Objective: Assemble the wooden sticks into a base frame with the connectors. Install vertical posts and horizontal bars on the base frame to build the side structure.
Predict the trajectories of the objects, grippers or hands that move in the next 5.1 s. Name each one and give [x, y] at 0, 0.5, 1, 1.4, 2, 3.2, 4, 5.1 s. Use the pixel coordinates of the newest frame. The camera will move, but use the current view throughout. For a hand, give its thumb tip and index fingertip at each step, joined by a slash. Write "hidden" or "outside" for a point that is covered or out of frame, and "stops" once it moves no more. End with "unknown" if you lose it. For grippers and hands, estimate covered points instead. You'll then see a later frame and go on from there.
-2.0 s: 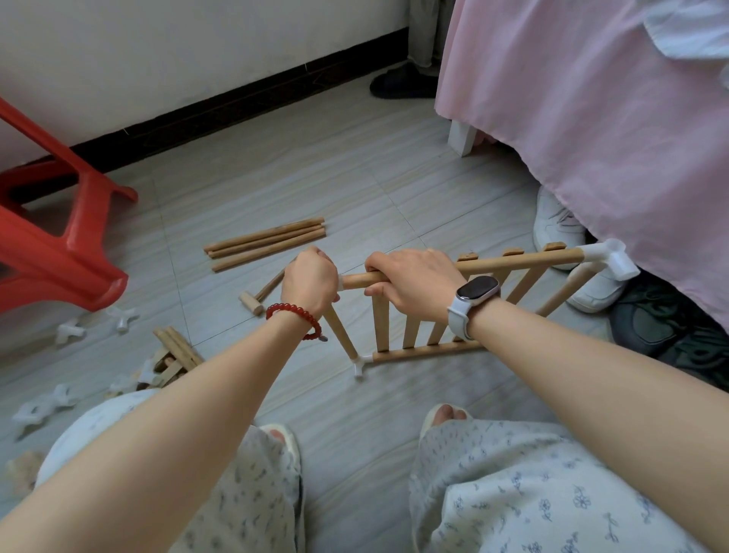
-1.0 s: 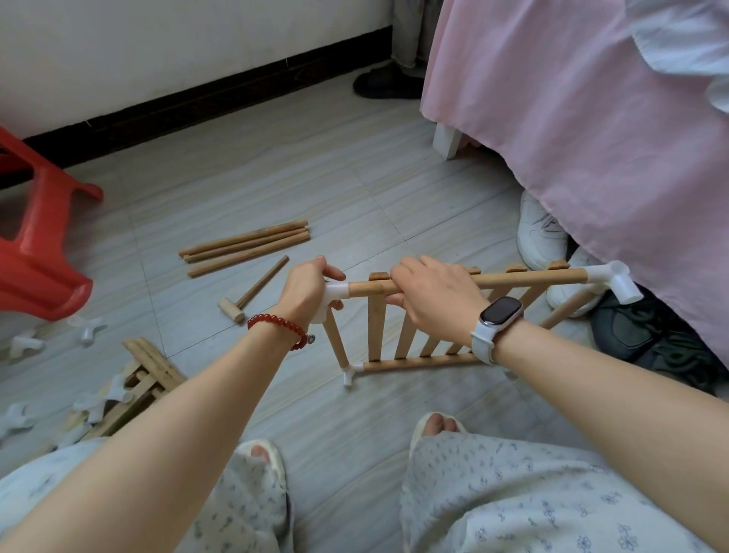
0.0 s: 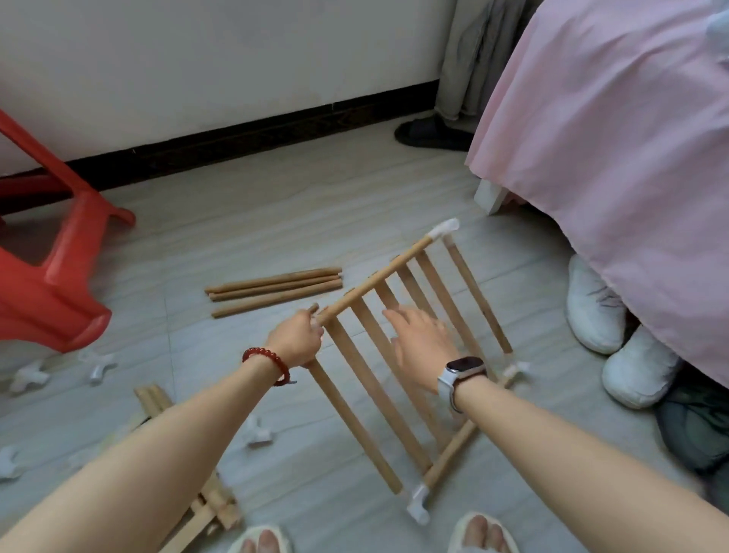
slatted wooden base frame with white corner connectors: [410, 359] [427, 389] [426, 377] [412, 366] stops
slatted wooden shelf panel: [148, 439] [148, 439] [148, 439] [148, 439] [95, 530] [100, 399] [112, 391] [112, 391]
short wooden rod: hidden hidden hidden hidden outside outside [85, 529] [223, 429]
short wooden rod: hidden hidden hidden hidden outside outside [78, 531] [219, 430]
short wooden rod: hidden hidden hidden hidden outside outside [59, 536] [200, 407]
left hand: [317, 319]/[316, 324] [324, 406]/[320, 403] [342, 447]/[339, 434] [217, 412]/[217, 399] outside [4, 504]/outside outside/[36, 551] [221, 416]/[234, 400]
right hand: [398, 336]/[382, 303] [371, 442]/[349, 418] [386, 448]/[364, 442] [316, 406]/[309, 403] [176, 457]/[194, 435] [161, 363]/[170, 340] [194, 448]/[182, 432] [226, 386]/[227, 378]

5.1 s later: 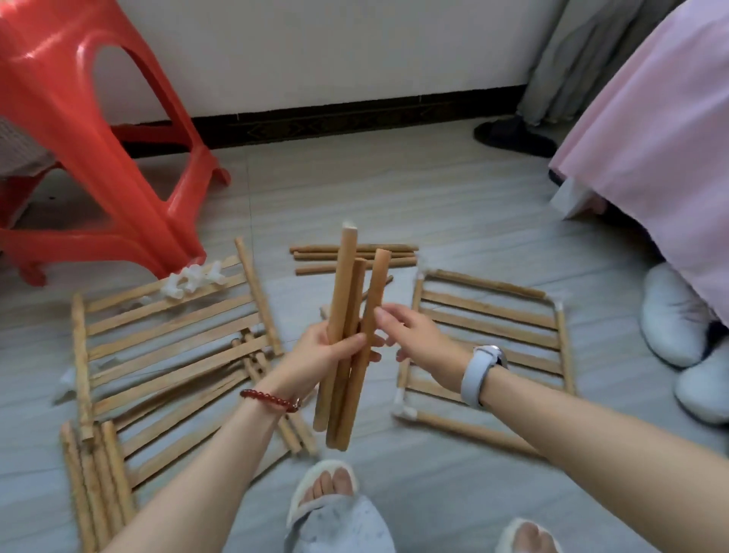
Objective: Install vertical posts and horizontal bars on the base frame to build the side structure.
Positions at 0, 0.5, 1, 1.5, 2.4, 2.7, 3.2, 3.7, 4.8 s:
short wooden rod: [362, 348] [698, 420] [723, 473] outside [726, 470] [715, 472] outside outside outside
short wooden rod: [345, 353] [477, 338] [485, 377] [479, 385] [538, 359] [526, 370] [541, 363] [482, 351] [481, 406]
short wooden rod: [335, 327] [473, 325] [478, 354] [474, 361] [552, 318] [534, 337] [523, 333] [457, 337] [388, 381]
left hand: [364, 335]/[374, 325] [501, 316]/[498, 329] [513, 357]/[513, 365] [509, 362]/[504, 367] [574, 337]/[576, 342] [562, 352]/[564, 357] [570, 341]/[565, 349] [491, 347]/[494, 355] [407, 382]/[410, 373]
right hand: [372, 309]/[364, 306] [704, 397]/[681, 406] outside/[708, 459] outside/[714, 465] [728, 410]/[710, 427] outside/[715, 423] [691, 400]/[688, 396] [499, 307]/[499, 303] [478, 388]/[485, 386]

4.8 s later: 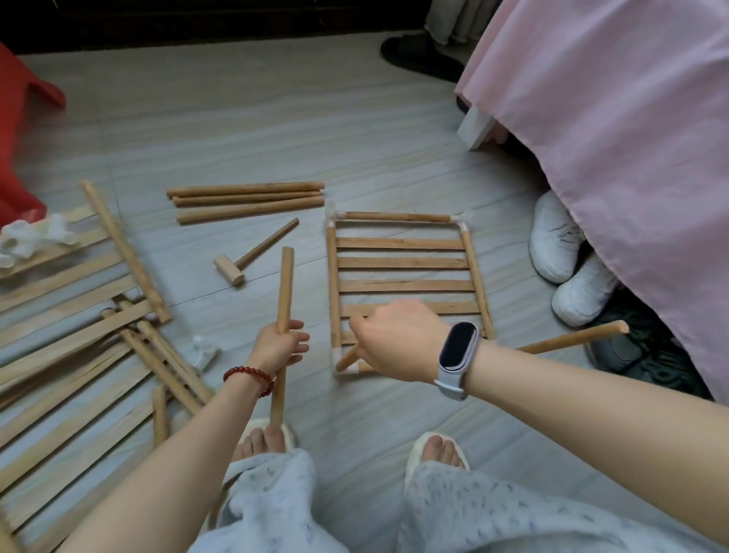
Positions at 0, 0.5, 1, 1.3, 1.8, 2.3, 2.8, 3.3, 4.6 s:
slatted wooden base frame with white corner connectors: [407, 285] [400, 288] [408, 264] [412, 258] [416, 259] [433, 251] [431, 261] stops
short wooden rod: [362, 351] [365, 379] [460, 349] [468, 335] [501, 334] [553, 332] [543, 332] [555, 319] [555, 319]
short wooden rod: [282, 336] [238, 321] [305, 291] [339, 285] [358, 287] [408, 286] [456, 272] [432, 249] [398, 271]
left hand: [300, 335]/[303, 326] [260, 324]/[264, 311] [318, 291]/[324, 286] [352, 289]/[358, 284] [373, 292]/[378, 291] [418, 291]/[424, 294] [483, 275]/[464, 296] [331, 288]/[321, 252] [342, 320]/[346, 294]
right hand: [357, 335]/[364, 332] [371, 360]/[387, 375] [464, 328]/[481, 335] [492, 294]/[472, 290] [511, 303]/[492, 310] [579, 309]/[572, 293] [557, 282]/[552, 268] [414, 197]/[412, 215] [399, 254]/[396, 264]

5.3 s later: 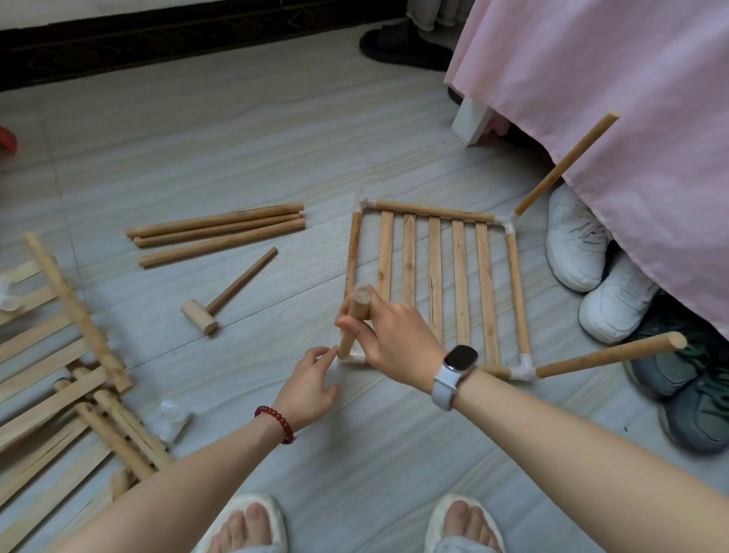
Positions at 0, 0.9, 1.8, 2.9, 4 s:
slatted wooden base frame with white corner connectors: [435, 285] [435, 285] [435, 285] [436, 287] [417, 293]
short wooden rod: [354, 323] [358, 328] [301, 365] [492, 399] [581, 363]
short wooden rod: [120, 485] [120, 485] [3, 490] [255, 447] [508, 407]
left hand: [337, 380]/[336, 339] [190, 403]/[198, 390] [78, 389]/[74, 371] [275, 292]/[266, 276] [420, 315]/[436, 296]
right hand: [328, 315]/[346, 303] [338, 329]/[345, 326] [269, 356]/[268, 348] [496, 374]/[488, 373] [450, 358]/[445, 312]

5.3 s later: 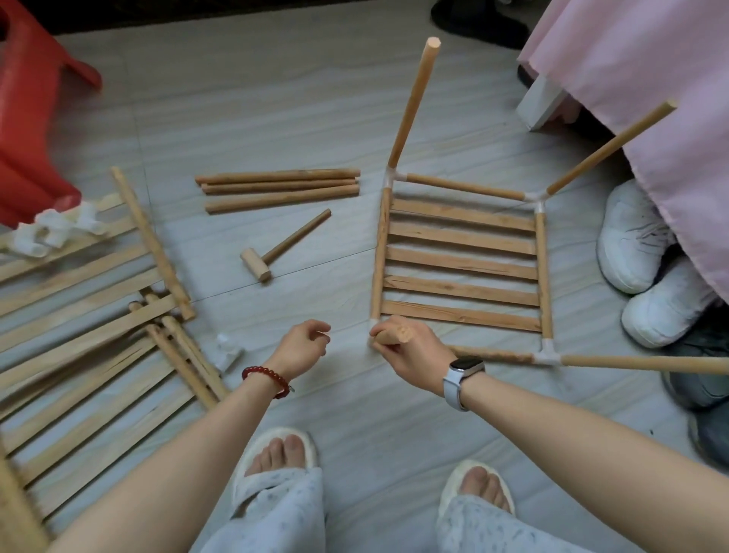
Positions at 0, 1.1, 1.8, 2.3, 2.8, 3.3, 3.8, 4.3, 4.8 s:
short wooden rod: [390, 336] [369, 329] [369, 329] [387, 338] [388, 334] [386, 332] [394, 335] [610, 456] [610, 456]
white plastic connector: [227, 352] [236, 353] [370, 210] [428, 300] [418, 295] [412, 298] [415, 302] [498, 334] [498, 334]
long wooden rod: [282, 200] [282, 200] [282, 200] [282, 200] [282, 200] [282, 200] [282, 200] [282, 200] [268, 198]
left hand: [322, 337]/[328, 328] [162, 363]/[164, 354] [331, 291]/[339, 276] [409, 330]/[419, 315] [397, 329]/[414, 315] [395, 325]/[414, 312] [399, 350]/[431, 328] [338, 265]/[340, 251] [262, 206]/[269, 189]
right hand: [374, 341]/[376, 342] [244, 359]/[227, 353] [342, 189]/[333, 204] [426, 276]/[421, 305] [411, 269]/[405, 295] [416, 310]/[405, 274] [415, 303]/[396, 267] [417, 221]/[406, 214] [352, 211]/[335, 191]

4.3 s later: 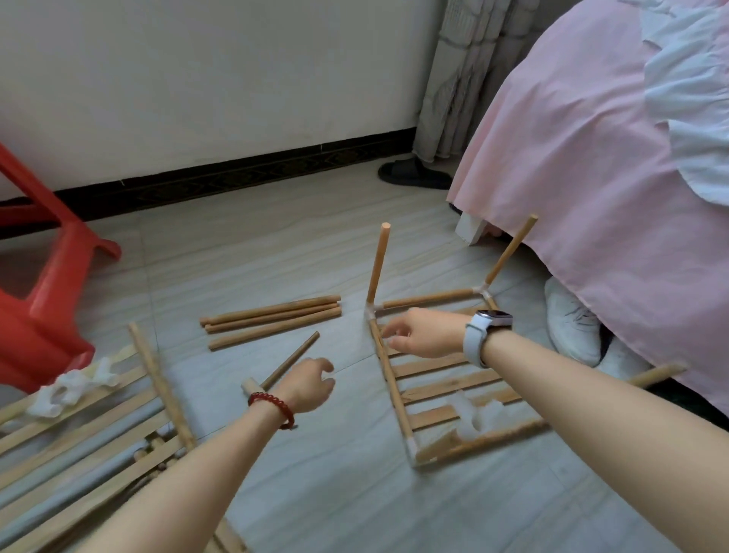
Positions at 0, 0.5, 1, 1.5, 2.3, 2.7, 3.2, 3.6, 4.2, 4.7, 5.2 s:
slatted wooden base frame with white corner connectors: [453, 371] [453, 371] [453, 371] [453, 371] [477, 390] [502, 415] [502, 415] [477, 390] [439, 379] [424, 384] [418, 407]
short wooden rod: [378, 263] [378, 263] [378, 263] [378, 263] [398, 366] [471, 418] [471, 418] [471, 418] [366, 374] [344, 440] [324, 479]
short wooden rod: [442, 446] [442, 446] [442, 446] [442, 446] [442, 446] [442, 446] [617, 541] [548, 481] [529, 470] [528, 446] [534, 453]
white plastic connector: [476, 416] [476, 416] [476, 416] [476, 416] [476, 416] [476, 416] [619, 484] [539, 428] [543, 439] [538, 411] [555, 418]
long wooden rod: [275, 328] [266, 325] [300, 311] [424, 236] [448, 341] [483, 406] [492, 468] [420, 440] [289, 362] [280, 421] [282, 442]
left hand: [333, 376]/[333, 363] [262, 333]/[267, 317] [301, 312]/[307, 308] [376, 248]/[357, 226] [390, 340]/[391, 348] [552, 426]/[533, 374] [539, 470]/[550, 429] [459, 426]/[463, 394] [325, 339]/[334, 312] [317, 400]/[317, 394] [317, 416]/[317, 420]
right hand: [387, 336]/[379, 330] [338, 329]/[323, 314] [341, 317]/[339, 303] [434, 269]/[431, 263] [510, 352]/[506, 354] [570, 413]/[551, 391] [678, 458]/[643, 477] [561, 400]/[550, 421] [531, 413]/[542, 442] [540, 377]/[528, 394] [560, 383]/[550, 387]

